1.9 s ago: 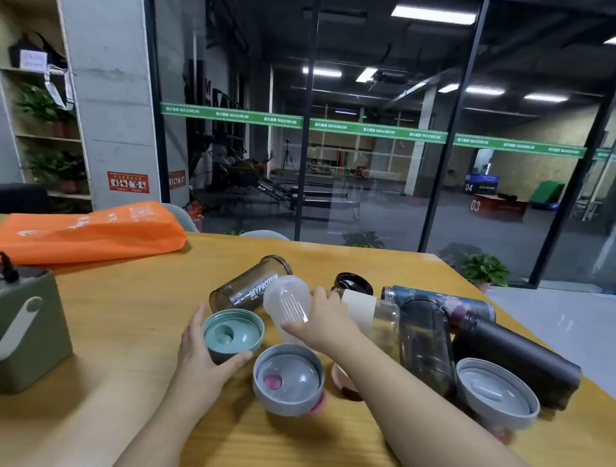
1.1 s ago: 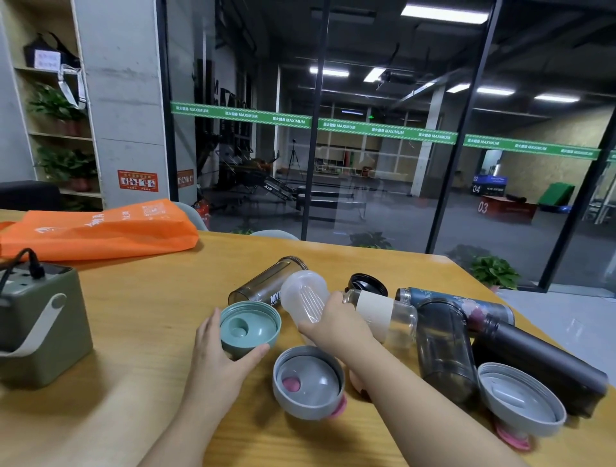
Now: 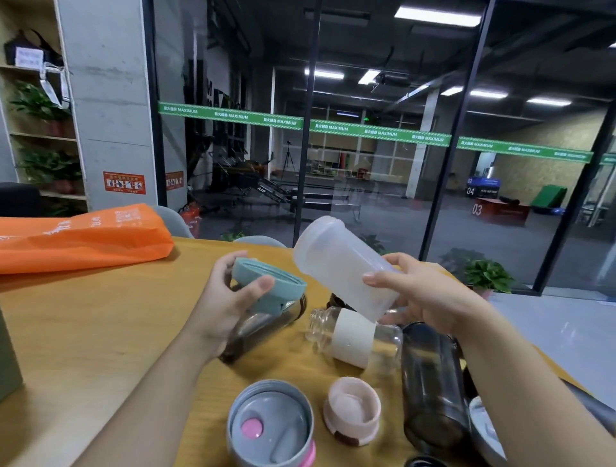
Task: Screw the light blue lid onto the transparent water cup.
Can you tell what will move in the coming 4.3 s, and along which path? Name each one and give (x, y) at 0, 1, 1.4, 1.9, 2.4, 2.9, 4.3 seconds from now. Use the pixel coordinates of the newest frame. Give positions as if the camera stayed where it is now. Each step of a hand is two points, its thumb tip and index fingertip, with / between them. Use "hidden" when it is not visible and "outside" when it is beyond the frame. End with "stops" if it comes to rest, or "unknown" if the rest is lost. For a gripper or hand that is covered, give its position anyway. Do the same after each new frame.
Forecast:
light blue lid: (269, 283) (308, 258) (303, 254) (312, 252) (309, 247) (308, 247) (302, 252)
translucent plastic cup: (346, 269) (367, 259) (360, 259) (366, 263) (364, 259) (363, 262) (355, 254)
left hand: (274, 290)/(255, 251) (316, 250)/(330, 248) (314, 250)/(322, 239) (328, 259)/(327, 247) (327, 258)/(325, 240) (330, 257)/(323, 240) (320, 244)/(318, 252)
right hand: (359, 279)/(368, 265) (392, 277)/(387, 252) (386, 266)/(376, 251) (391, 288)/(377, 250) (413, 290)/(393, 247) (412, 265)/(376, 301) (381, 293)/(382, 235)

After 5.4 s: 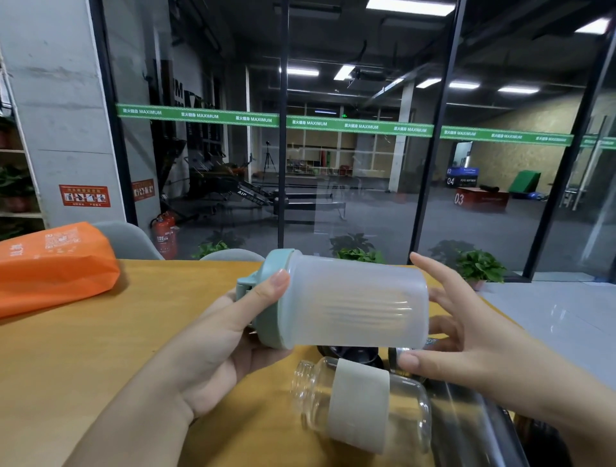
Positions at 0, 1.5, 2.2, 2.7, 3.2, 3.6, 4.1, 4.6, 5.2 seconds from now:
light blue lid: (269, 297) (275, 301) (276, 296) (268, 285) (282, 279) (302, 286) (386, 237) (416, 263) (409, 274)
translucent plastic cup: (356, 302) (359, 309) (366, 309) (356, 304) (355, 325) (346, 332) (378, 266) (408, 310) (401, 317)
left hand: (294, 288)/(298, 283) (291, 289)/(302, 284) (298, 304)/(303, 282) (288, 284)/(286, 264) (328, 288)/(257, 223) (355, 308)/(274, 220) (326, 375)/(321, 311) (324, 377)/(314, 321) (315, 381)/(304, 328)
right hand: (397, 381)/(397, 251) (397, 366)/(402, 277) (449, 312)/(389, 297) (422, 312)/(381, 291) (349, 356)/(357, 254) (310, 346)/(325, 218) (385, 275)/(396, 195) (395, 282)/(441, 253) (389, 295)/(427, 266)

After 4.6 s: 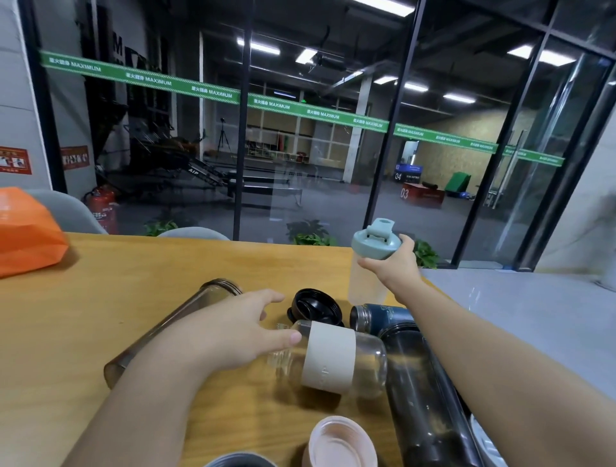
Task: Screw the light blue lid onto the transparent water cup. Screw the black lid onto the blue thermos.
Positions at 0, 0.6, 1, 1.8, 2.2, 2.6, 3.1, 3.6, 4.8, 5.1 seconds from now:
blue patterned thermos: (387, 318) (387, 318) (387, 318) (387, 318) (421, 328) (442, 315) (492, 299) (558, 294) (440, 326) (436, 352)
black and dark blue thermos lid: hidden hidden hidden outside outside outside outside outside (256, 314) (274, 326)
left hand: (304, 330)/(292, 286) (295, 334)/(281, 294) (301, 333)/(288, 288) (388, 354)/(406, 339) (416, 440)/(448, 429) outside outside outside (286, 330)/(270, 300) (299, 361)/(282, 304)
right hand: (358, 257)/(396, 234) (351, 269)/(383, 245) (363, 271)/(402, 242) (418, 336)/(397, 297) (423, 347)/(396, 309) (424, 326)/(405, 284) (448, 304)/(435, 253) (469, 292)/(482, 234) (381, 331)/(396, 273) (379, 349)/(387, 291)

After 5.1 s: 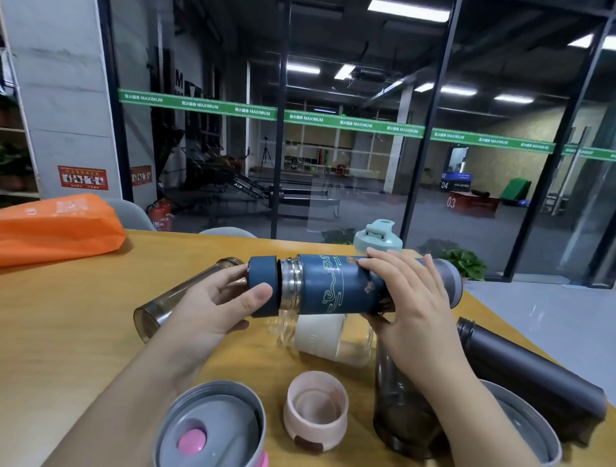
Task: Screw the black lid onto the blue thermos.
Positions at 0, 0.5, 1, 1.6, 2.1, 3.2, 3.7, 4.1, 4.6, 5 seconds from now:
black and dark blue thermos lid: (264, 285) (268, 296) (269, 295) (273, 298) (276, 300) (282, 300) stops
left hand: (265, 295)/(268, 266) (272, 315)/(273, 282) (277, 325)/(272, 279) (281, 329)/(273, 275) (290, 331)/(276, 280) (280, 329)/(284, 271) (261, 289)/(268, 265) (286, 340)/(282, 272) (271, 307)/(267, 262) (289, 330)/(282, 275)
right hand: (362, 316)/(360, 258) (365, 321)/(361, 265) (366, 322)/(361, 265) (359, 325)/(352, 268) stops

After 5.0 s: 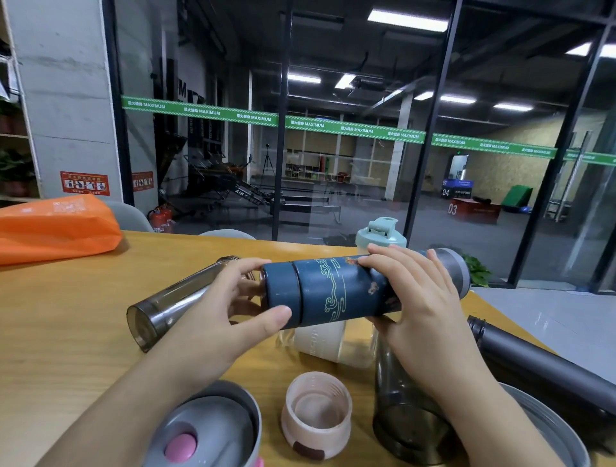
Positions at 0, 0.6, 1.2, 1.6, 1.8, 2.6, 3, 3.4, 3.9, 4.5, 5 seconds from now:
blue patterned thermos: (372, 286) (371, 287) (374, 287) (374, 289) (374, 285) (417, 208) (438, 237) (424, 245) (423, 250) (425, 252) (436, 235)
black and dark blue thermos lid: (281, 294) (277, 296) (283, 296) (282, 295) (286, 291) (392, 185) (446, 180) (438, 198) (436, 207) stops
gray lid with pink cap: (206, 431) (206, 431) (206, 431) (206, 431) (206, 431) (199, 439) (222, 417) (259, 348) (256, 316) (261, 306) (262, 311)
left hand: (288, 320)/(281, 264) (276, 302)/(273, 256) (297, 328)/(285, 264) (298, 341)/(289, 256) (297, 345)/(285, 236) (261, 403)/(262, 403) (265, 365)/(267, 373) (261, 310)/(278, 321) (236, 293)/(257, 300) (238, 283)/(276, 295) (239, 277)/(285, 292)
right hand: (366, 320)/(360, 258) (365, 321)/(356, 258) (366, 319)/(361, 259) (364, 325)/(359, 261) (366, 320)/(365, 256) (407, 250)/(432, 196) (419, 254)/(453, 225) (403, 268)/(440, 252) (404, 273)/(439, 258) (402, 260)/(438, 260) (403, 247)/(451, 249)

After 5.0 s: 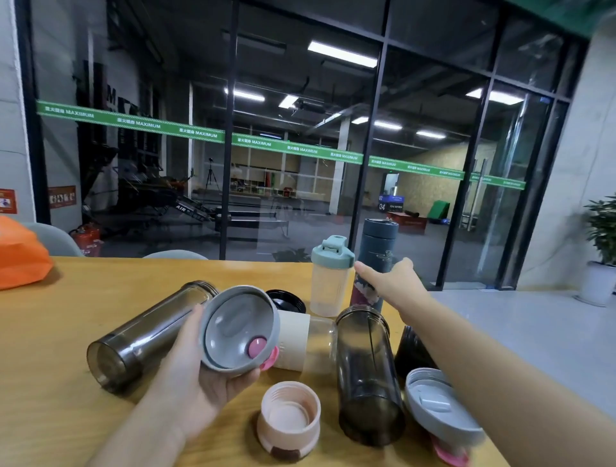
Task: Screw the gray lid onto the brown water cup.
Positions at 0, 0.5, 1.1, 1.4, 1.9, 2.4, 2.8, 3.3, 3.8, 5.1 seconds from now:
gray lid with pink cap: (241, 330) (236, 330) (241, 327) (242, 325) (243, 321) (230, 317) (205, 309) (223, 312) (221, 317) (219, 318)
smoky brown water cup: (369, 374) (359, 367) (366, 361) (367, 358) (377, 294) (335, 262) (314, 260) (315, 284) (308, 304) (299, 305)
left hand: (212, 300)/(255, 311) (218, 301)/(250, 307) (218, 301)/(256, 307) (217, 300)/(258, 307) (209, 300)/(255, 303) (194, 291)/(236, 296) (203, 289)/(196, 279) (244, 334)/(214, 277) (250, 321)/(216, 279) (249, 356)/(218, 286)
right hand: (356, 263)/(393, 262) (335, 352)/(384, 300) (333, 386)/(373, 333) (342, 378)/(391, 323) (358, 338)/(402, 283) (372, 262)/(368, 268) (365, 261)/(351, 261) (378, 273)/(349, 278) (365, 282)/(339, 282) (347, 284)/(325, 283)

